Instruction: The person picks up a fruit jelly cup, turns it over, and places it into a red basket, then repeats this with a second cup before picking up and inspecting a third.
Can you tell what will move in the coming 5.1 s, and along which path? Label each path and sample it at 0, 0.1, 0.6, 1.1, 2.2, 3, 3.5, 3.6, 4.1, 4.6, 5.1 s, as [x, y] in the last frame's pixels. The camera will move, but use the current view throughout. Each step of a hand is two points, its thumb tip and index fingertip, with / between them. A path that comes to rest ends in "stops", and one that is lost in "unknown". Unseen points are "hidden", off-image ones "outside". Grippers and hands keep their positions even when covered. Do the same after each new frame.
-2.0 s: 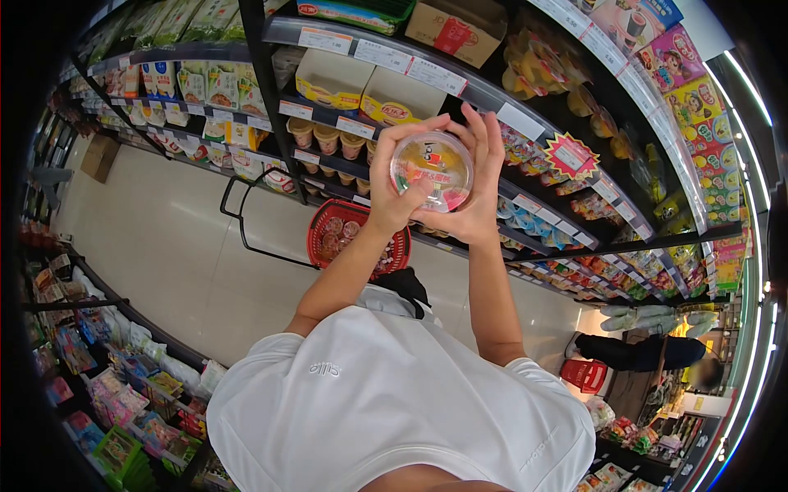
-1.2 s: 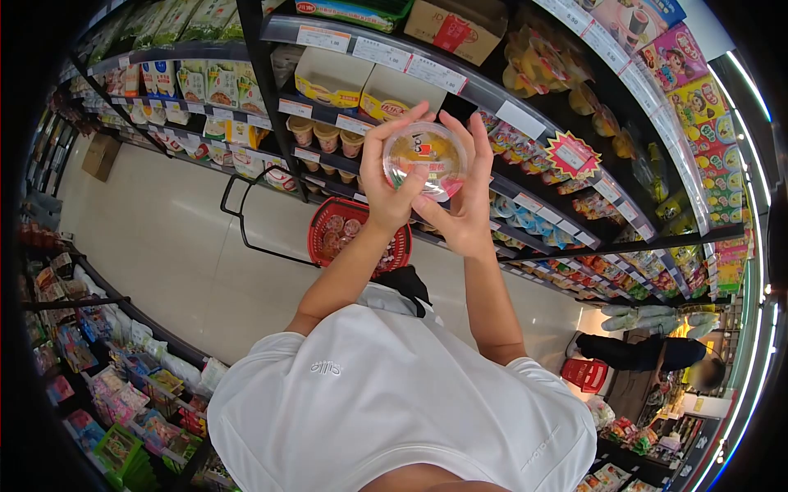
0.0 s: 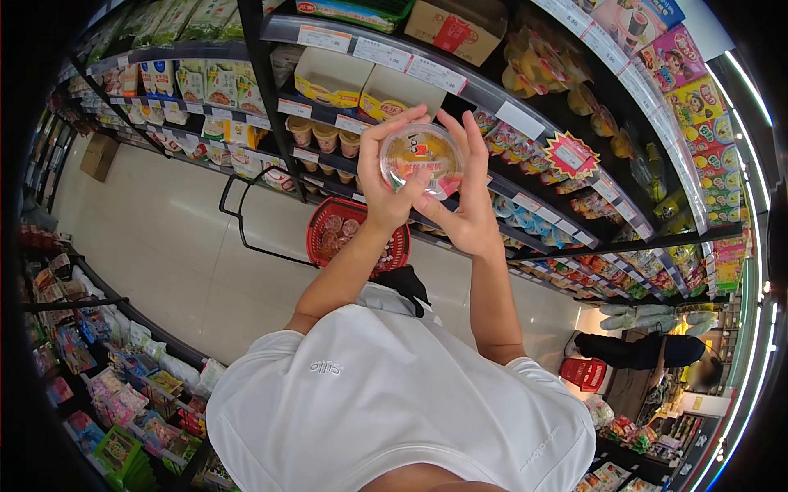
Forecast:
clear fruit jelly cup with printed lid: [421, 162] [420, 164] [417, 165] [422, 172] [429, 171] [424, 167] [412, 164] [412, 162] [407, 164] [415, 169] [391, 169]
left hand: [430, 166]/[404, 121] [429, 168]/[401, 122] [426, 171]/[394, 126] [434, 184]/[401, 134] [436, 175]/[405, 137] [435, 173]/[400, 133] [426, 170]/[390, 127] [424, 169]/[388, 125] [425, 177]/[387, 119] [424, 171]/[397, 127] [402, 172]/[382, 139]
right hand: [411, 199]/[469, 113] [410, 200]/[474, 114] [405, 207]/[460, 119] [411, 220]/[463, 123] [411, 211]/[465, 129] [408, 204]/[450, 131] [399, 199]/[437, 127] [399, 199]/[437, 126] [390, 208]/[437, 122] [397, 202]/[433, 129] [388, 202]/[417, 146]

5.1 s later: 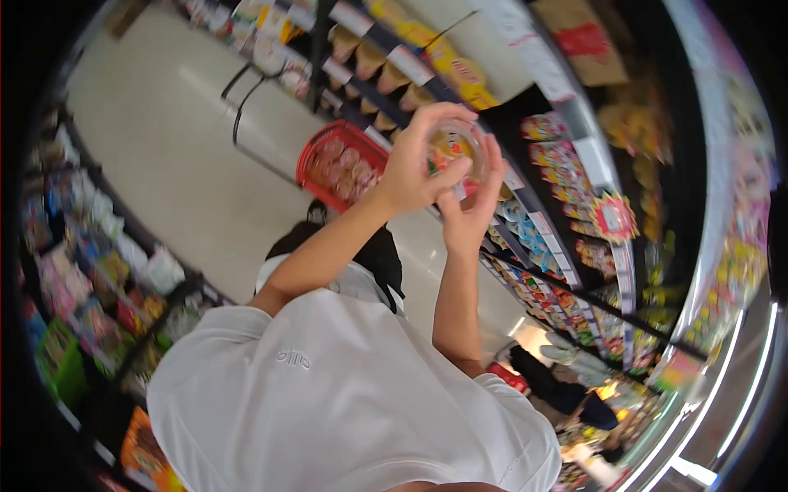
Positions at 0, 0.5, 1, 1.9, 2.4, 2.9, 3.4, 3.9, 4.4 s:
clear fruit jelly cup with printed lid: [454, 154] [361, 200] [344, 206] [327, 175] [324, 171] hidden hidden hidden hidden
clear fruit jelly cup with printed lid: [630, 128] [630, 128] [630, 128] [630, 128] [630, 128] [630, 128] [630, 128] [630, 128] [644, 117]
left hand: [463, 161]/[459, 110] [369, 208]/[363, 179] [352, 203]/[342, 181] [337, 213]/[335, 208] [334, 218]/[331, 213] [309, 229]/[304, 231] [414, 184]/[412, 177] [631, 167]/[654, 127] [649, 159]/[662, 99]
right hand: [429, 187]/[489, 137] [363, 193]/[367, 202] [348, 206]/[348, 216] [315, 183]/[323, 173] [333, 188]/[337, 180] [375, 197]/[380, 192] [479, 222]/[484, 210] [476, 233]/[482, 220] [474, 241]/[478, 226]

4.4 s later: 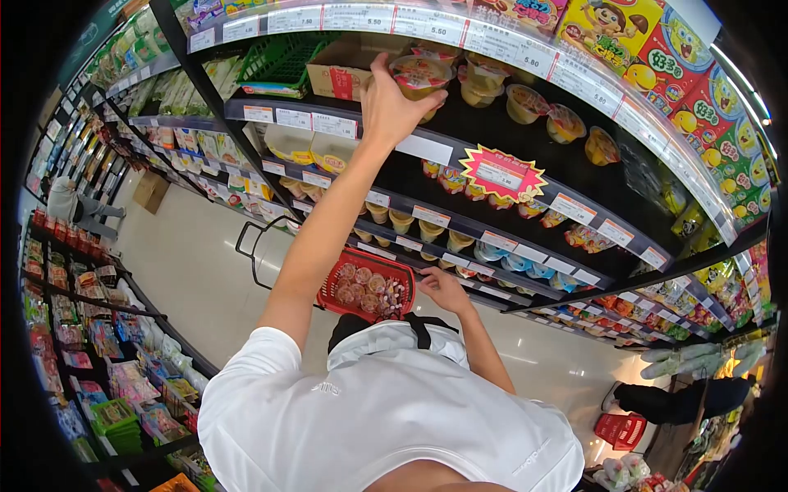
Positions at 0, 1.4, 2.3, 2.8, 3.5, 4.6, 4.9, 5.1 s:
clear fruit jelly cup with printed lid: [420, 75] [462, 192] [454, 190] [453, 193] [462, 200] [458, 190] [466, 200] [459, 197]
left hand: [440, 96]/[384, 55] [477, 230]/[402, 141] [470, 220]/[400, 145] [465, 221]/[393, 144] [468, 220]/[399, 142] [474, 226]/[404, 126] [478, 232]/[432, 142] [473, 220]/[411, 141]
right hand: [417, 286]/[424, 273] [482, 262]/[548, 191] [421, 266]/[504, 167] [401, 269]/[460, 182] [422, 283]/[450, 212] [549, 279]/[537, 205] [561, 174]/[511, 116] [553, 140]/[496, 127]

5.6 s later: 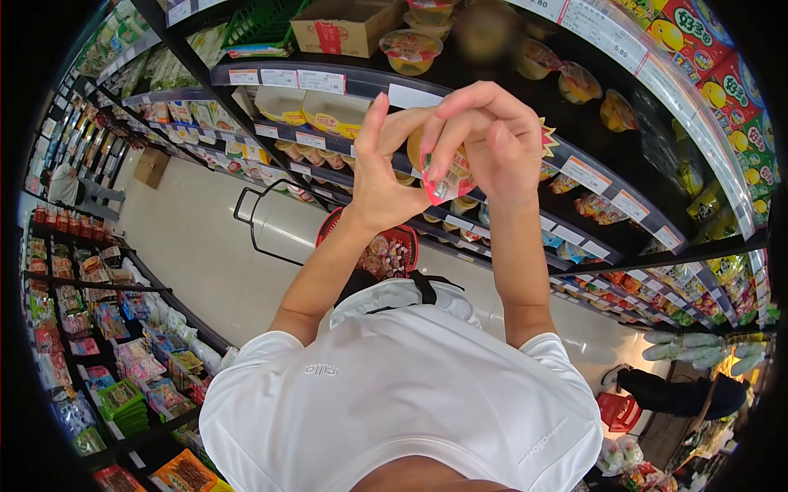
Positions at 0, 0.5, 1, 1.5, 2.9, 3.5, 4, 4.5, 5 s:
clear fruit jelly cup with printed lid: [442, 157] [439, 163] [440, 140] [452, 147] [423, 206] [418, 196] [418, 203] [423, 198] [429, 223]
left hand: [462, 188]/[376, 93] [453, 174]/[373, 91] [436, 159]/[383, 93] [453, 176]/[405, 118] [426, 233]/[452, 207] [424, 223]/[447, 193] [426, 227]/[425, 182] [432, 223]/[416, 169] [428, 242]/[422, 188]
right hand: [492, 126]/[440, 109] [467, 154]/[420, 134] [455, 199]/[382, 206] [509, 168]/[435, 188] [416, 276]/[409, 243] [436, 270]/[400, 264] [501, 187]/[427, 183] [441, 141]/[438, 144] [428, 199]/[434, 192]

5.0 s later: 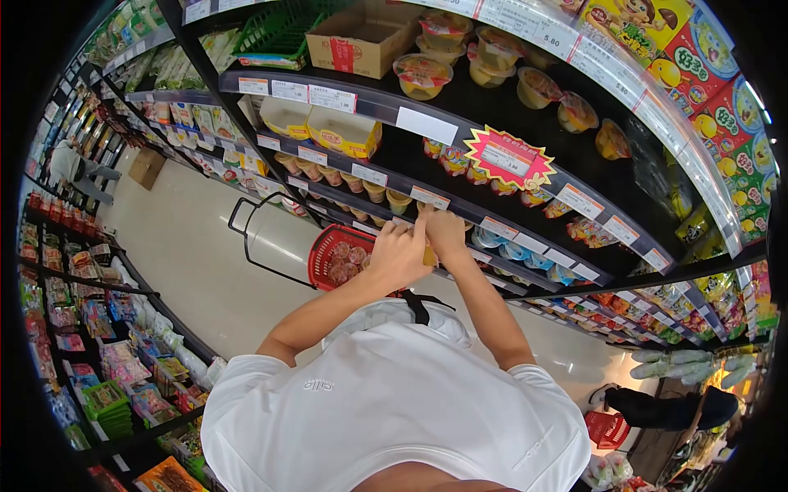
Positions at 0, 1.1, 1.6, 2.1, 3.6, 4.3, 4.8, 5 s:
clear fruit jelly cup with printed lid: [427, 244] [425, 239] [407, 228] [388, 251] [353, 283] hidden hidden hidden
left hand: [427, 263]/[424, 210] [424, 254]/[424, 198] [408, 243]/[406, 190] [391, 275]/[378, 228] [353, 294]/[342, 279] [353, 288]/[348, 277] [377, 248]/[380, 223] [392, 234]/[401, 205]
right hand: [426, 221]/[432, 214] [426, 222]/[436, 207] [415, 248]/[428, 221] [381, 272]/[394, 222] [344, 289]/[360, 274] [351, 281]/[352, 281] [373, 241]/[377, 222] [391, 226]/[397, 209]

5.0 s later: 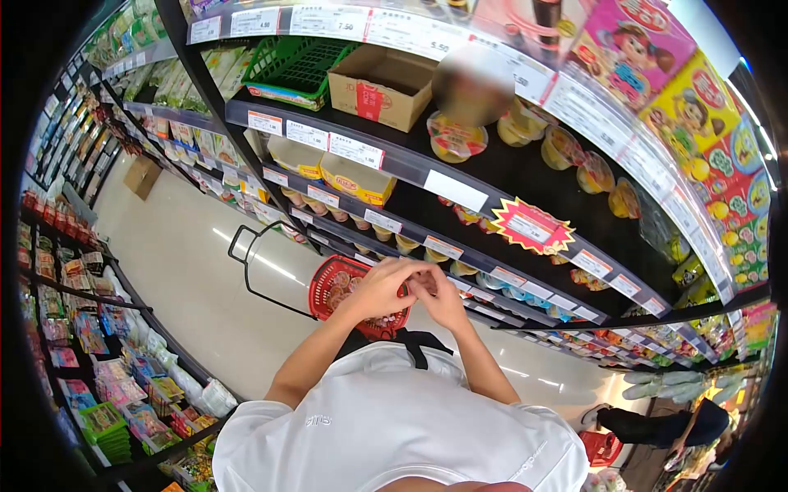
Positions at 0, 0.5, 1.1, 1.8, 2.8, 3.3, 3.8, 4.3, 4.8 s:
clear fruit jelly cup with printed lid: [457, 137] [457, 137] [457, 137] [456, 136] [465, 147] [474, 211] [475, 232] [481, 239] [471, 247]
left hand: [413, 295]/[423, 267] [426, 194]/[430, 199] [449, 167]/[444, 175] [450, 147]/[457, 166] [449, 166]/[458, 186] [449, 237]/[458, 256] [452, 263]/[453, 280] [453, 273]/[448, 289] [436, 245]/[447, 231]
right hand: [411, 285]/[416, 266] [427, 290]/[416, 287] [428, 307]/[423, 298] [427, 312]/[425, 301] [436, 307]/[435, 294] [512, 258]/[513, 211] [493, 263]/[509, 215] [501, 269]/[512, 223] [494, 277]/[505, 227]

